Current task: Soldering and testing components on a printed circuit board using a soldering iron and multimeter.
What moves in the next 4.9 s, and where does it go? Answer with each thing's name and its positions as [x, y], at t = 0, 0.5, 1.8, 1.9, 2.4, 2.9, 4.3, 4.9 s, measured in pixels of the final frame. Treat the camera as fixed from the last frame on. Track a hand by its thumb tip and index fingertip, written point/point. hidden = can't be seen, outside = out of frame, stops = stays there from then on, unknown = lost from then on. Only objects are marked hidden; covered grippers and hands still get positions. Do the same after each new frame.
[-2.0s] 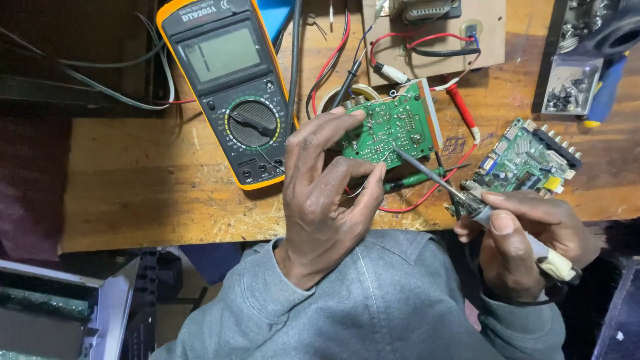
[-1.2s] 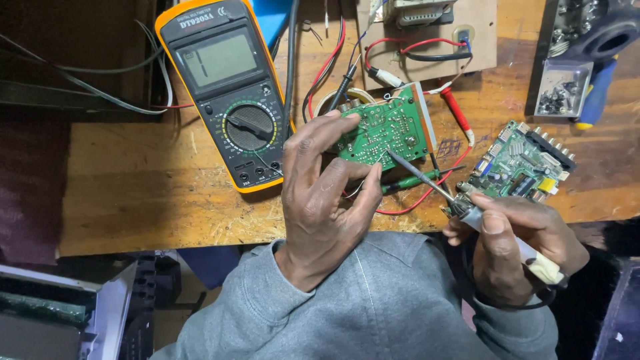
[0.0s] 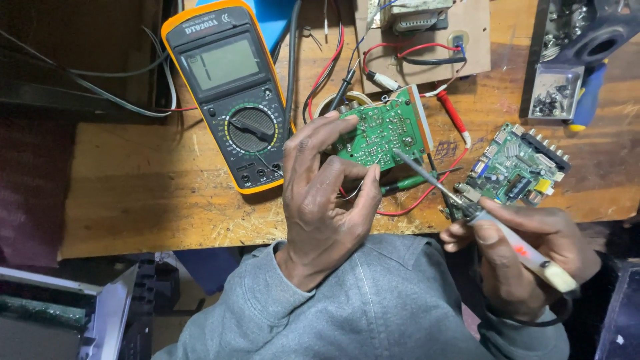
green circuit board with heatsink: [382, 132] [383, 133] [385, 132] [384, 133] [382, 133] [380, 133] [399, 125] [398, 122]
soldering iron: [478, 217] [465, 218] [467, 217] [466, 217] [469, 214] [615, 237] [513, 177] [511, 172]
thin solder wire: [375, 166] [375, 165] [379, 162] [379, 162] [375, 165] [371, 166] [395, 168] [395, 165]
left hand: [372, 164]/[366, 178] [373, 165]/[366, 178] [376, 160]/[368, 176] [378, 160]/[367, 176] [374, 165]/[362, 181] [370, 165]/[358, 182] [394, 172]/[386, 178] [395, 169]/[384, 176]
right hand: [485, 241]/[477, 198] [467, 218]/[468, 193] [467, 215]/[468, 194] [468, 218]/[466, 192] [470, 213]/[470, 193] outside/[624, 250] [526, 178]/[518, 168] [522, 172]/[517, 163]

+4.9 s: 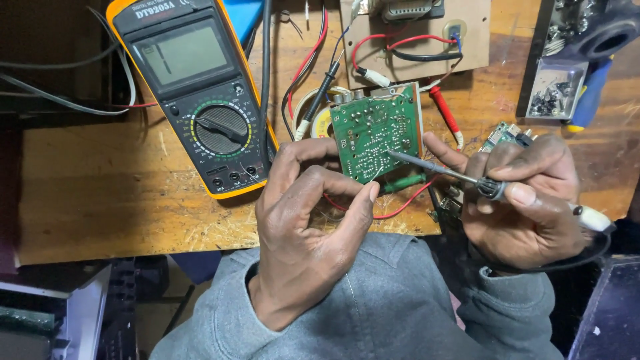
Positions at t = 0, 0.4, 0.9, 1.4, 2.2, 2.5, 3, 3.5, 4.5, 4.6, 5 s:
green circuit board with heatsink: [377, 131] [366, 134] [362, 136] [360, 136] [356, 137] [356, 137] [355, 137] [357, 138] [365, 147] stops
soldering iron: [500, 191] [488, 200] [485, 196] [481, 195] [475, 195] [474, 194] [473, 194] [553, 170] [473, 225] [472, 225] [467, 219]
thin solder wire: [373, 180] [369, 176] [364, 173] [361, 169] [357, 168] [356, 169] [356, 168] [354, 176] [373, 180] stops
left hand: [372, 184]/[360, 191] [366, 182]/[357, 197] [361, 178]/[348, 199] [359, 173]/[342, 200] [354, 175]/[338, 199] [353, 174]/[339, 197] [354, 175]/[338, 198] [355, 181]/[337, 200] [370, 185]/[353, 203] [369, 187]/[350, 207] [368, 181]/[348, 204]
right hand: [512, 191]/[506, 182] [498, 196]/[486, 192] [493, 191]/[481, 182] [488, 190]/[479, 180] [485, 191]/[471, 179] [487, 191]/[471, 177] [486, 193]/[468, 178] [562, 168]/[562, 159] [478, 234]/[489, 214] [478, 233]/[488, 215] [472, 228]/[482, 209]

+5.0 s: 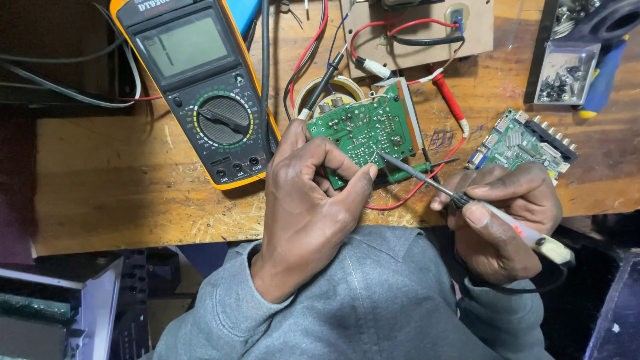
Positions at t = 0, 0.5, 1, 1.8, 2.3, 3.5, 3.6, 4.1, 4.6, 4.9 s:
green circuit board with heatsink: [364, 131] [363, 131] [363, 132] [356, 136] [379, 149] [466, 240] [465, 240] [456, 234] [463, 234] [463, 242]
soldering iron: [469, 205] [464, 208] [462, 213] [607, 171] [514, 126] [604, 168] [602, 169] [596, 158] [589, 154] [578, 153]
thin solder wire: [371, 163] [370, 161] [370, 161] [356, 169] [366, 189] [428, 336] [426, 336] [406, 329] [409, 324] [417, 327]
left hand: [368, 168]/[347, 191] [368, 168]/[347, 187] [368, 165]/[347, 185] [357, 172]/[335, 194] [371, 192]/[345, 212] [432, 349]/[396, 328] [431, 349]/[395, 329] [413, 342]/[373, 334] [412, 344]/[379, 335] [419, 346]/[389, 336]
right hand: [474, 214]/[484, 194] [468, 217]/[481, 198] [461, 223]/[476, 203] [621, 186]/[600, 165] [449, 205]/[506, 116] [543, 268]/[626, 187] [547, 260]/[629, 184] [531, 251]/[604, 171] [529, 228]/[582, 154] [540, 239]/[582, 163]

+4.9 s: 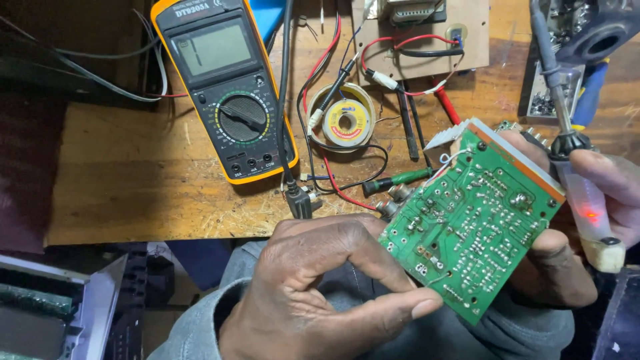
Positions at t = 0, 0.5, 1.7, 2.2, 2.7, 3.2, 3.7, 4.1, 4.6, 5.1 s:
green circuit board with heatsink: [470, 222] [472, 219] [365, 114] [368, 117] [374, 115] [374, 123] [380, 126] [389, 124] [394, 122] [396, 121]
soldering iron: [570, 148] [561, 151] [479, 153] [407, 158] [415, 150] [414, 159] [439, 168] [514, 162] [481, 166] [478, 165]
thin solder wire: [432, 287] [441, 295] [349, 164] [366, 196] [367, 185] [333, 153] [362, 140] [375, 130] [388, 120] [390, 118]
left hand: [434, 303]/[407, 297] [448, 311]/[424, 303] [353, 169]/[336, 187] [369, 200]/[356, 209] [363, 193]/[351, 195] [330, 158]/[319, 173] [360, 142]/[354, 149] [370, 131]/[366, 138] [383, 119]/[375, 131] [387, 119]/[377, 129]
right hand: [539, 226]/[573, 158] [540, 242]/[582, 165] [439, 188]/[461, 163] [388, 191]/[388, 175] [387, 182]/[391, 168] [394, 183]/[394, 178] [414, 196]/[413, 177] [523, 190]/[524, 138] [497, 167]/[493, 158] [490, 164]/[489, 155]

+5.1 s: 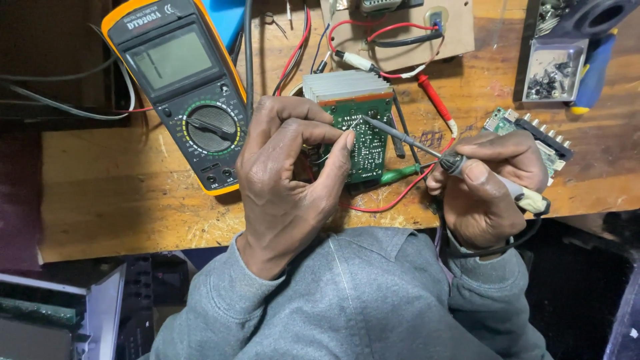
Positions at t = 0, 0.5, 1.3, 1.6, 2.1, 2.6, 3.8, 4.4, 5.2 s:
soldering iron: [460, 166] [458, 166] [458, 166] [457, 166] [460, 169] [459, 168] [457, 168] [635, 139] [587, 48]
left hand: [348, 129]/[337, 140] [345, 128]/[337, 141] [348, 128]/[337, 139] [346, 131]/[335, 142] [344, 135]/[336, 145] [347, 134]/[337, 145] [347, 133]/[337, 147] [344, 139]/[332, 148] [349, 212]/[362, 90]
right hand: [472, 166]/[472, 155] [469, 164]/[469, 154] [469, 165]/[470, 154] [470, 166]/[470, 153] [474, 171]/[473, 158] [474, 169]/[472, 158] [471, 170]/[471, 156] outside [626, 119]/[639, 116]

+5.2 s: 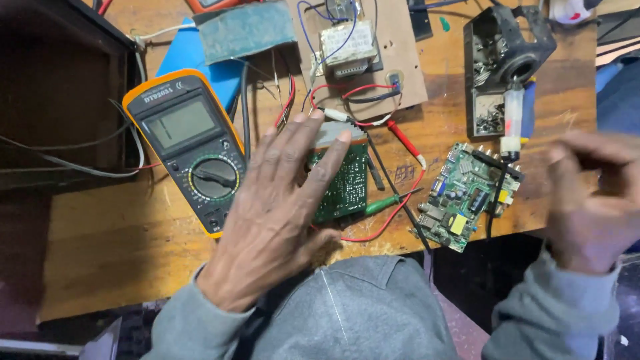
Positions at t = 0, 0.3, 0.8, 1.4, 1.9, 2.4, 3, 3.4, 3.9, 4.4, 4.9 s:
green circuit board with heatsink: [338, 175] [340, 173] [331, 202] [347, 202] [352, 208] [353, 203] [348, 205] stops
green precision screwdriver: [379, 205] [416, 194] [520, 162] [419, 170] [446, 183] [411, 236] [401, 237] stops
left hand: [339, 236]/[340, 136] [372, 227]/[317, 121] [345, 245]/[280, 160] [367, 263]/[289, 167] [360, 245]/[320, 176] [365, 232]/[325, 177] [359, 230]/[322, 179] [352, 231]/[322, 182] [354, 229]/[322, 181] [352, 234]/[322, 182] [354, 227]/[323, 183]
right hand: [549, 143]/[556, 140] [381, 204]/[380, 191] [493, 156]/[494, 144] [386, 155]/[392, 142] [410, 166]/[414, 151] [360, 219]/[375, 221] [355, 207]/[379, 217] [348, 213]/[374, 222] stops

